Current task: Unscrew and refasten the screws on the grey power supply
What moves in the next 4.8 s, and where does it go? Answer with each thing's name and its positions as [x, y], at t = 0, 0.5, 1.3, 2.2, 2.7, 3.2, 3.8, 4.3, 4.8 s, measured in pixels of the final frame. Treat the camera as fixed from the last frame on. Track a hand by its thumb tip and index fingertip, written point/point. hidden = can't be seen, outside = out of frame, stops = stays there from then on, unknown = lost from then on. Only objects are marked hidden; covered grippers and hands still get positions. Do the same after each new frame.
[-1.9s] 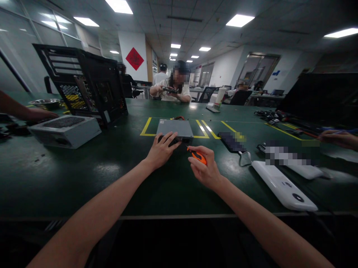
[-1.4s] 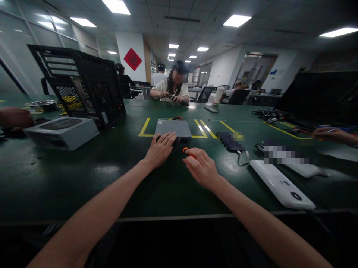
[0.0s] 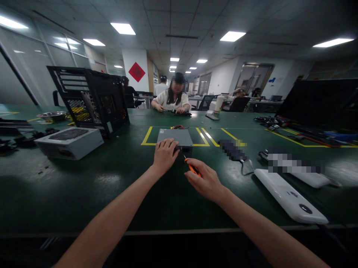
left hand: [178, 150]/[179, 144] [177, 151]/[178, 145] [177, 151]/[177, 145] [178, 151]/[177, 144] [178, 151]/[177, 144] [178, 151]/[177, 144] [174, 163]/[175, 162] [176, 168]/[175, 169] [174, 169]/[174, 171]
right hand: [190, 175]/[186, 174] [192, 173]/[187, 171] [192, 173]/[186, 171] [191, 175]/[185, 174] [192, 174]/[186, 172] [192, 177]/[186, 177] [197, 179]/[194, 177] stops

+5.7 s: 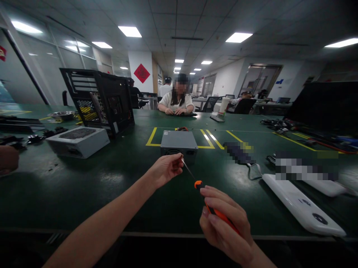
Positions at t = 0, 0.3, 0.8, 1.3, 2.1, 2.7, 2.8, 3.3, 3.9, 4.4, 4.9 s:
orange and black screwdriver: [205, 192] [204, 190] [205, 189] [195, 188] [195, 189] [189, 189] [188, 189] [187, 188] [192, 190] [194, 191] [184, 191]
left hand: [181, 154]/[182, 157] [181, 156]/[183, 158] [182, 156]/[184, 160] [180, 155]/[182, 158] [181, 156]/[184, 157] [179, 154]/[182, 156] [179, 153]/[182, 156] [179, 156]/[182, 158] [181, 158]/[184, 161] [182, 159]/[187, 163] [180, 157]/[184, 160]
right hand: [205, 211]/[203, 218] [205, 208]/[203, 215] [206, 203]/[205, 212] [194, 203]/[192, 204] [194, 203]/[190, 206] [192, 213]/[182, 207] [191, 212]/[182, 206] [188, 208]/[181, 201] [194, 209]/[188, 200] [194, 205]/[190, 201] [181, 204]/[177, 200]

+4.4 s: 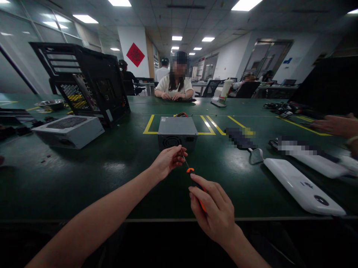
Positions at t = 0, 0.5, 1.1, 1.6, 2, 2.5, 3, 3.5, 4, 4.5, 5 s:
orange and black screwdriver: [194, 179] [183, 179] [192, 177] [201, 171] [203, 165] [198, 172] [193, 177] [194, 178] stops
left hand: [181, 147]/[186, 151] [179, 144]/[183, 147] [181, 146]/[187, 150] [182, 150]/[187, 152] [187, 159]/[189, 157] [182, 148]/[187, 152] [181, 147]/[185, 151] [182, 147]/[188, 151] [183, 149]/[185, 152] [183, 147]/[189, 151] [184, 146]/[189, 151]
right hand: [194, 194]/[189, 190] [180, 193]/[176, 189] [188, 202]/[188, 190] [198, 187]/[198, 181] [200, 179]/[200, 175] [196, 190]/[196, 184] [192, 197]/[190, 190] [193, 196]/[191, 191] [194, 197]/[192, 192] [195, 197]/[192, 192] [198, 198]/[194, 193]

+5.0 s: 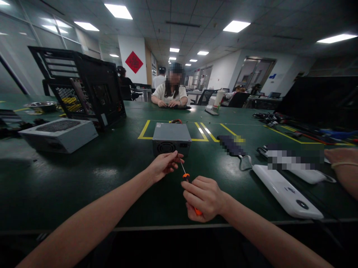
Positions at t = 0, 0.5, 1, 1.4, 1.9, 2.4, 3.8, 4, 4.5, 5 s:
orange and black screwdriver: [188, 183] [190, 183] [197, 170] [196, 168] [198, 167] [200, 162] [202, 158] stops
left hand: [178, 151]/[182, 156] [177, 151]/[181, 155] [176, 153]/[181, 155] [176, 154]/[180, 155] [175, 154]/[179, 154] [177, 155]/[182, 153] [172, 160]/[181, 151] [172, 160]/[181, 151] [172, 160]/[181, 150] [173, 159]/[184, 148]
right hand: [189, 203]/[186, 198] [190, 200]/[187, 196] [194, 182]/[193, 180] [194, 180]/[191, 177] [195, 173]/[195, 170] [200, 168]/[199, 163] [200, 166]/[198, 163] [201, 166]/[200, 161] [201, 165]/[199, 162] [199, 166]/[196, 163]

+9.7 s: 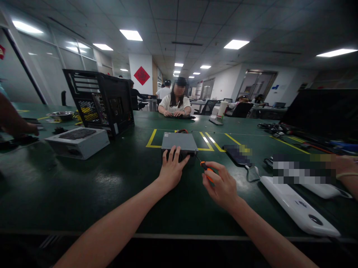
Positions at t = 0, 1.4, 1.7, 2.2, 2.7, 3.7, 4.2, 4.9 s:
left hand: [179, 167]/[190, 155] [179, 167]/[190, 156] [179, 167]/[190, 156] [180, 167]/[191, 156] [181, 165]/[194, 156] [184, 162]/[195, 155] stops
right hand: [206, 177]/[203, 173] [207, 175]/[205, 171] [207, 175]/[206, 170] [208, 176]/[206, 171] [207, 176]/[203, 173] [204, 179]/[202, 174] [207, 177]/[206, 173] [211, 173]/[211, 169]

